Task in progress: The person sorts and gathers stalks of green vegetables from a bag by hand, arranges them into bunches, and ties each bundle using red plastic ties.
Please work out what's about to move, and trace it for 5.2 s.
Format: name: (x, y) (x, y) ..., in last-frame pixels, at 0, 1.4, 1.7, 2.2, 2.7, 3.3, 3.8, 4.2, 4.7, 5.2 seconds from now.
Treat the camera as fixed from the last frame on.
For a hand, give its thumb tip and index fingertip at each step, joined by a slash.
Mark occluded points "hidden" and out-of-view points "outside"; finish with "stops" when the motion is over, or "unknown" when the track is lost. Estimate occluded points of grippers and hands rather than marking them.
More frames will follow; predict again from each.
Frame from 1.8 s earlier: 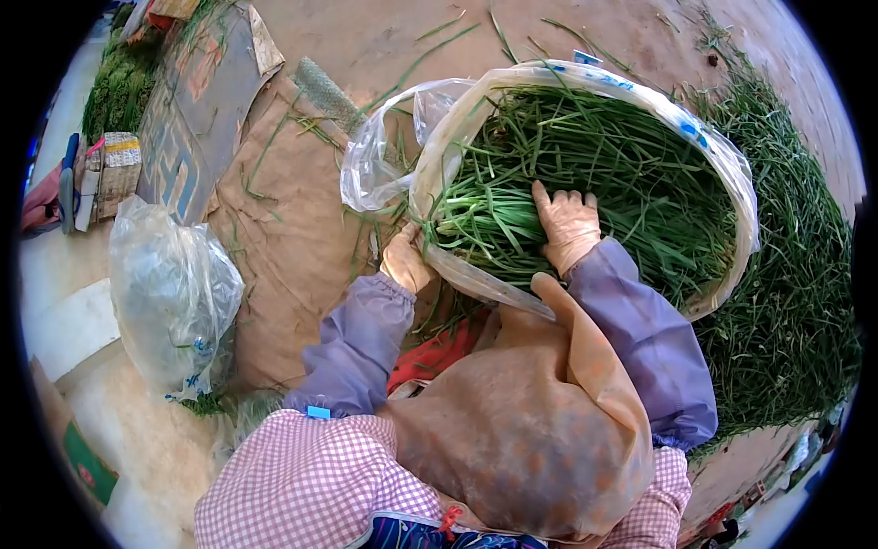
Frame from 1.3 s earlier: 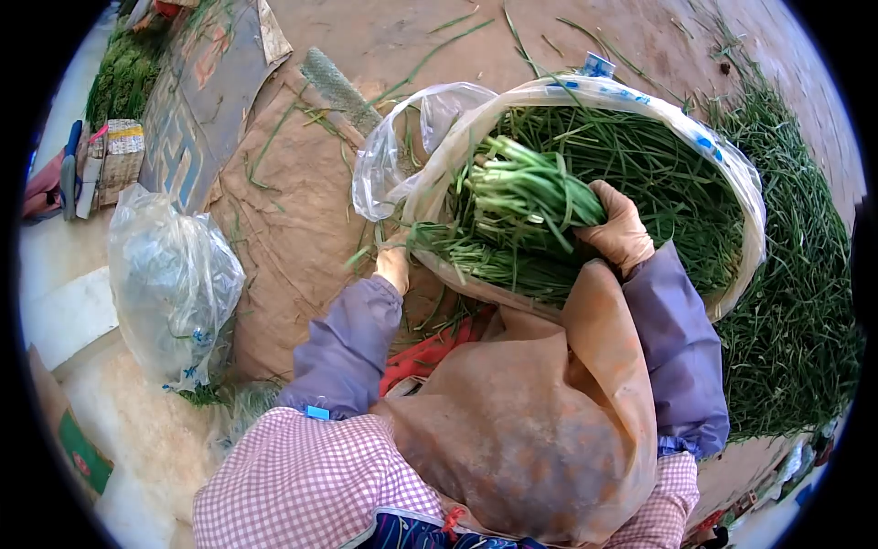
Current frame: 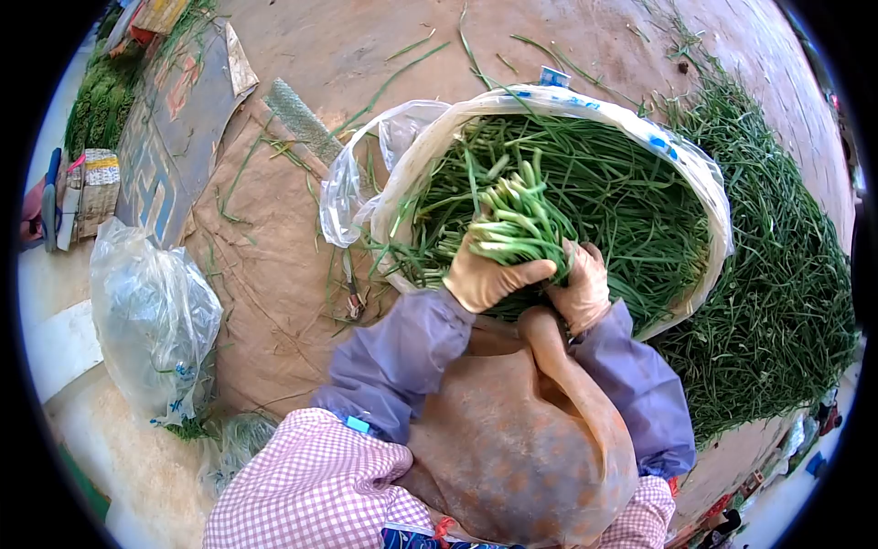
bunch of green chive stalks: (524, 236) (662, 322) (724, 409) (736, 500) outside outside (579, 536) (573, 474) (628, 524) outside
left hand: (551, 276)/(540, 223) (574, 251)/(586, 216) (564, 257)/(581, 222) unknown
right hand: (543, 280)/(549, 228) (711, 325)/(728, 303) (781, 482)/(788, 462) unknown

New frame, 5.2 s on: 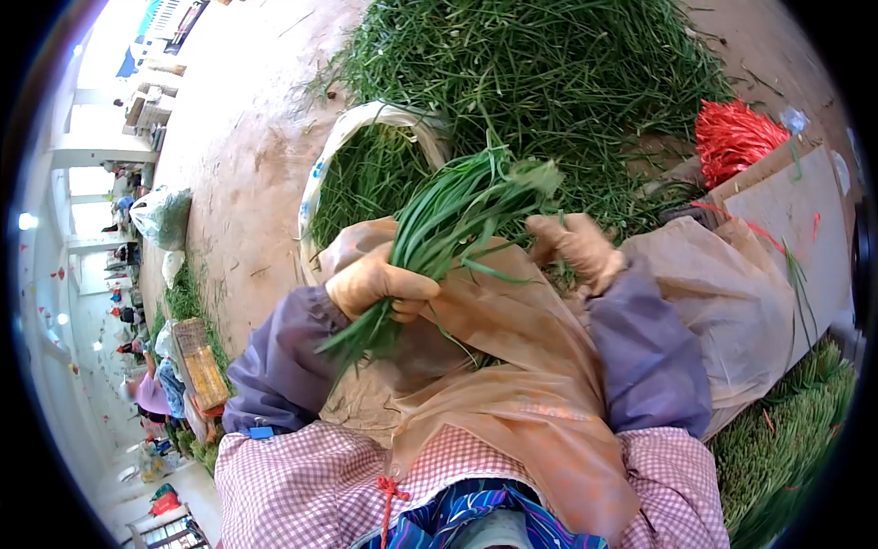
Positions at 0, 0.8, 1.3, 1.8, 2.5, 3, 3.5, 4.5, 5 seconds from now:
bunch of green chive stalks: (446, 226) (377, 270) (397, 276) (401, 275) (390, 293) (390, 295) (408, 290) (410, 305) (403, 324)
left hand: (437, 295)/(449, 274) (324, 362)/(353, 324) (346, 376)/(364, 345) (346, 375)/(378, 356) (366, 380)/(393, 363) (359, 384)/(382, 364) (357, 386)/(383, 358) (354, 386)/(375, 362) (347, 383)/(365, 359)
right hand: (531, 212)/(527, 227) (463, 178)/(459, 183) (530, 150)/(533, 138) (543, 169)/(544, 161) (477, 243)/(473, 227) (493, 201)/(487, 196) (604, 165)/(591, 175) (567, 113)/(555, 127) (408, 263)/(416, 249)

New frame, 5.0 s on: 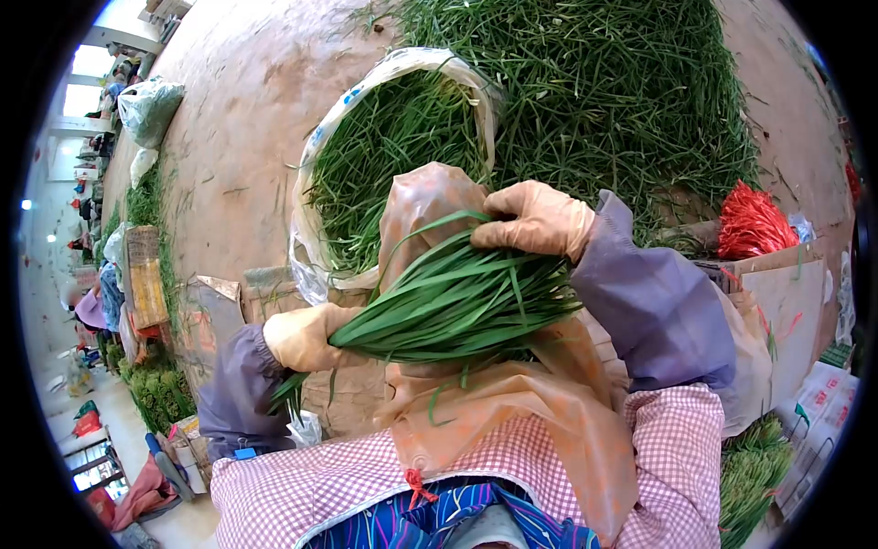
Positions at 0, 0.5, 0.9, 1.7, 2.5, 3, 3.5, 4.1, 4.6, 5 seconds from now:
bunch of green chive stalks: (446, 302) (465, 284) (469, 278) (462, 273) (471, 269) (473, 270) (459, 272) (467, 267) (512, 166) (526, 229)
left hand: (361, 360)/(387, 333) (361, 345)/(387, 313) (371, 342)/(383, 330) (362, 348)/(382, 324) (371, 348)/(398, 318) (374, 354)/(404, 322) (371, 356)/(400, 318) (369, 346)/(390, 314) (456, 223)/(453, 213) (393, 304)/(453, 248)
right hand: (487, 238)/(488, 223) (655, 174)/(645, 178) (596, 210)/(579, 193) (576, 192)/(566, 202) (621, 185)/(594, 183) (704, 197)/(697, 198) (538, 242)/(539, 232) (595, 215)/(595, 218) (634, 246)/(592, 281) (595, 203)/(537, 188)

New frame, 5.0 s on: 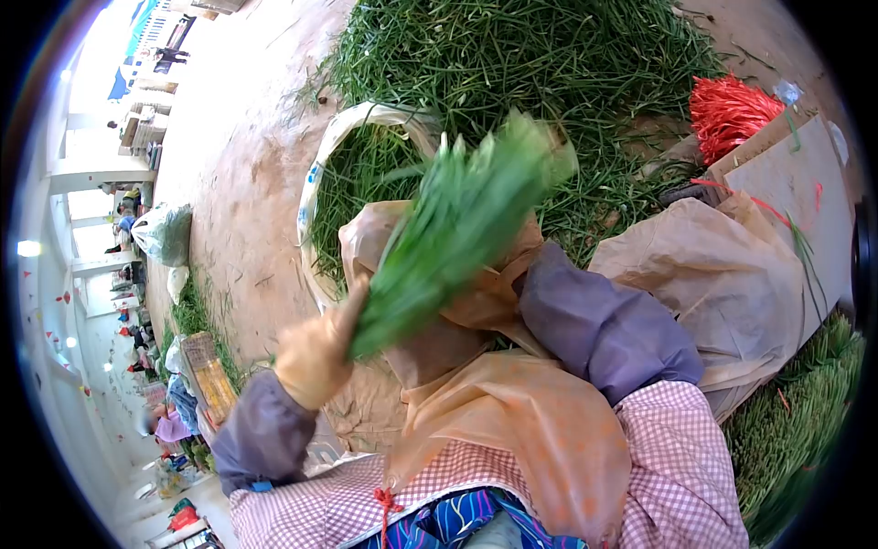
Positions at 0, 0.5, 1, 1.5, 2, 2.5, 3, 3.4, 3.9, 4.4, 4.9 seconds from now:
bunch of green chive stalks: (446, 236) (477, 293) (523, 301) (522, 312) (526, 310) (524, 303) (790, 269) hidden (797, 232) (805, 239) hidden
left hand: (345, 335)/(362, 280) (350, 389)/(354, 335) (504, 308)/(534, 234) (512, 305)/(542, 277) (494, 304)/(527, 274) (510, 336)/(536, 282) (570, 390)/(606, 327) (730, 201)/(732, 176) (754, 221)/(756, 214) (760, 238)/(762, 237) (396, 191)/(409, 162)
right hand: (523, 180)/(466, 191) (521, 180)/(454, 204) (557, 194)/(497, 209) (601, 299)/(603, 263) (763, 116)/(757, 117) (554, 307)/(521, 197) unknown

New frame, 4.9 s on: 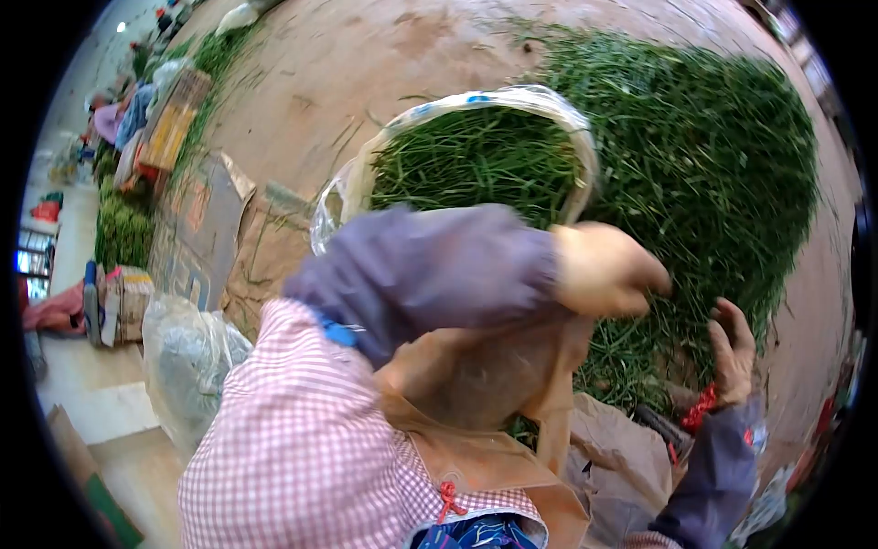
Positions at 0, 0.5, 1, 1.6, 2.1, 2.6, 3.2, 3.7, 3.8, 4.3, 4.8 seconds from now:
bunch of green chive stalks: hidden (431, 235) (431, 235) (436, 234) (429, 183) (429, 180) (444, 188) (474, 162) (488, 159) (461, 164) (508, 181)
left hand: (624, 305)/(642, 287) (376, 263)/(394, 275) (381, 270)/(394, 258) (399, 259)/(404, 248) (380, 270)/(390, 271) (441, 210)/(409, 185) (452, 203)/(432, 170) (480, 198)/(469, 161) (485, 207)/(467, 161) (489, 216)/(481, 184) (464, 227)/(460, 201)
right hand: (710, 327)/(720, 303) (443, 254)/(424, 225) (436, 260)/(414, 236) (460, 257)/(439, 212) (443, 204)/(443, 183) (447, 200)/(450, 172) (488, 214)/(487, 169) (452, 167)/(462, 137) (473, 160)/(484, 135) (448, 195)/(466, 134) (519, 153)/(538, 128)

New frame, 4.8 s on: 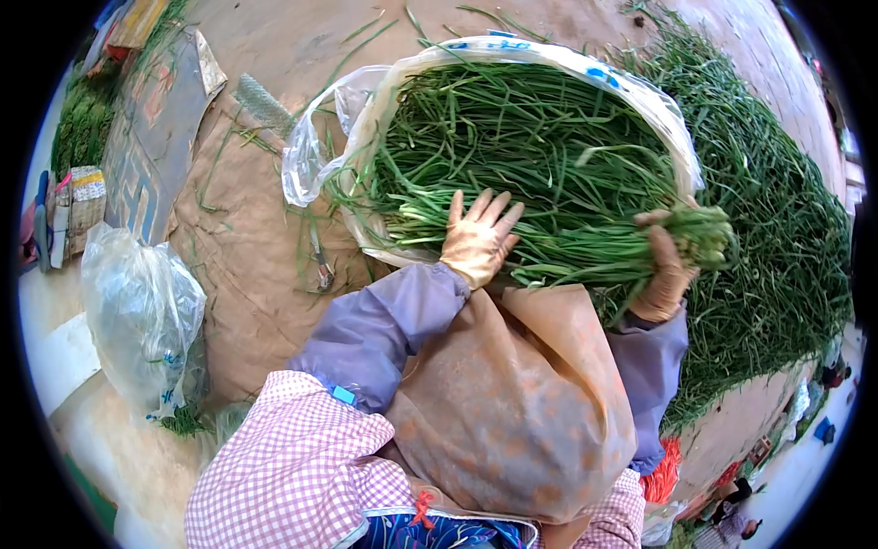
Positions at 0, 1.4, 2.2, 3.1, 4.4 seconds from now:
bunch of green chive stalks: (617, 247) (733, 513) (561, 524) (590, 530) (628, 488)

